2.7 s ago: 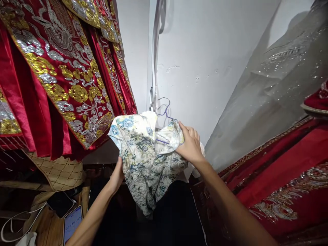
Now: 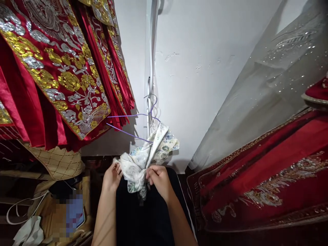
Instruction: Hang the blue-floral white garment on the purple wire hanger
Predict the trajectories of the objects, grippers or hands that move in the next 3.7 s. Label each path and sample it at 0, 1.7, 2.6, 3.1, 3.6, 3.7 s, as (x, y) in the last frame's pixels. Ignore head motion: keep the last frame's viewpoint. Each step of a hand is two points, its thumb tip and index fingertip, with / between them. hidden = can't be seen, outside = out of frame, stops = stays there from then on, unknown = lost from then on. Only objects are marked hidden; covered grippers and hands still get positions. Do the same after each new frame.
blue-floral white garment: (146, 159) (142, 175) (146, 166) (140, 166) (148, 162) (149, 162)
purple wire hanger: (141, 123) (141, 123) (151, 128) (152, 129) (157, 127) (156, 127)
right hand: (147, 168)/(147, 179) (159, 157)/(158, 146) (162, 148)/(162, 148) (156, 149)/(157, 153) (172, 161)/(170, 139) (177, 158)/(175, 135)

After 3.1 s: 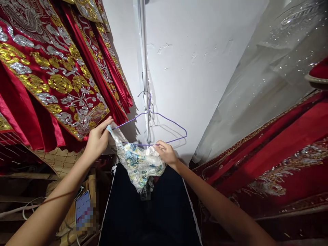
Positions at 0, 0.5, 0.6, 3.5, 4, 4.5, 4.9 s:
blue-floral white garment: (139, 164) (147, 160) (148, 160) (102, 190) (143, 149) (144, 155) (132, 154)
purple wire hanger: (149, 127) (154, 125) (153, 124) (107, 146) (141, 103) (140, 119) (140, 119)
left hand: (111, 128)/(116, 120) (124, 126)/(129, 123) (123, 126)/(128, 123) (130, 112)/(138, 130) (110, 138)/(129, 138) (140, 168)/(140, 163) (136, 169)/(132, 163)
right hand: (154, 147)/(156, 150) (170, 158)/(168, 135) (175, 154)/(173, 131) (162, 141)/(159, 131) (188, 107)/(182, 109) (154, 154)/(155, 157) (146, 166)/(147, 173)

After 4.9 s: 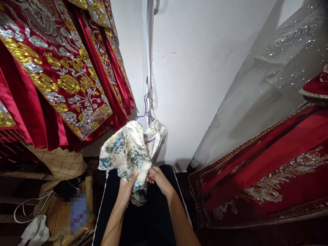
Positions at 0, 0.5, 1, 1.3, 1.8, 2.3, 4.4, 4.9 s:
blue-floral white garment: (133, 156) (147, 150) (142, 151) (145, 151) (146, 153) (150, 153) (139, 167) (134, 169)
purple wire hanger: (147, 120) (147, 120) (147, 120) (147, 120) (147, 120) (147, 120) (148, 132) (145, 133)
left hand: (137, 171)/(133, 166) (149, 180)/(149, 178) (153, 183)/(153, 188) (149, 170)/(149, 170) (132, 127)/(133, 126) (124, 161)/(123, 161) (112, 151)/(114, 150) (105, 149)/(104, 152)
right hand: (147, 168)/(147, 177) (146, 174)/(148, 183) (155, 132)/(155, 137) (150, 133)/(150, 141) (150, 146)/(150, 153) (151, 166)/(151, 174) (158, 152)/(161, 153) (153, 153)/(153, 154)

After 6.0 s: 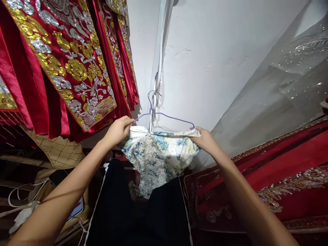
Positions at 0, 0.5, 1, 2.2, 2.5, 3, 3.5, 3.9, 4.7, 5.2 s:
blue-floral white garment: (156, 156) (156, 154) (146, 154) (144, 150) (146, 153) (146, 148) (148, 151) (154, 144) stops
purple wire hanger: (156, 121) (151, 111) (148, 112) (167, 115) (153, 121) (151, 116) stops
left hand: (133, 125)/(138, 124) (124, 118)/(125, 114) (115, 122)/(116, 122) (120, 129)/(132, 131) (136, 154)/(133, 148) (143, 168)/(146, 164) (141, 167)/(141, 163) (147, 174)/(148, 171) (70, 175)/(56, 177) (66, 186)/(56, 183)
right hand: (189, 137)/(192, 133) (186, 127)/(180, 128) unknown

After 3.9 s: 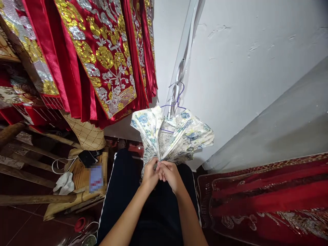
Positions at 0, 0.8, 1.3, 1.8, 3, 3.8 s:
left hand: (162, 166)/(163, 163) (94, 156)/(83, 155) (90, 164)/(83, 161) (89, 160)/(84, 164) (160, 122)/(167, 113) (138, 101)/(143, 102)
right hand: (159, 162)/(158, 170) (162, 168)/(161, 172) (153, 175)/(153, 178) (152, 178)/(153, 180) (167, 121)/(166, 124) (168, 138)/(171, 145)

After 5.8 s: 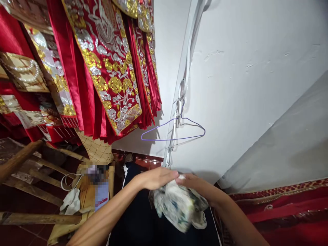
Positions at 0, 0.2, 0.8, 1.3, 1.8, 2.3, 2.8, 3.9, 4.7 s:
blue-floral white garment: (179, 204) (181, 200) (162, 180) (158, 165) (170, 162) (187, 160) (196, 167) (170, 159) (174, 154)
purple wire hanger: (174, 128) (174, 128) (174, 128) (184, 135) (189, 131) (181, 118) (201, 111) (173, 119) (176, 125)
left hand: (178, 171)/(177, 187) (167, 190)/(154, 194) (141, 178)/(135, 179) (140, 133)/(142, 132) (155, 127)/(159, 126) (150, 125)/(150, 120) (157, 118)/(159, 118) (162, 167)/(167, 157) (177, 183)/(177, 179)
right hand: (175, 182)/(173, 187) (187, 176)/(181, 174) (190, 157)/(191, 159) (181, 159)/(181, 162) (206, 163)/(209, 142) (225, 140)/(220, 145) (225, 126)/(212, 135) (236, 127)/(221, 128) (171, 190)/(172, 183)

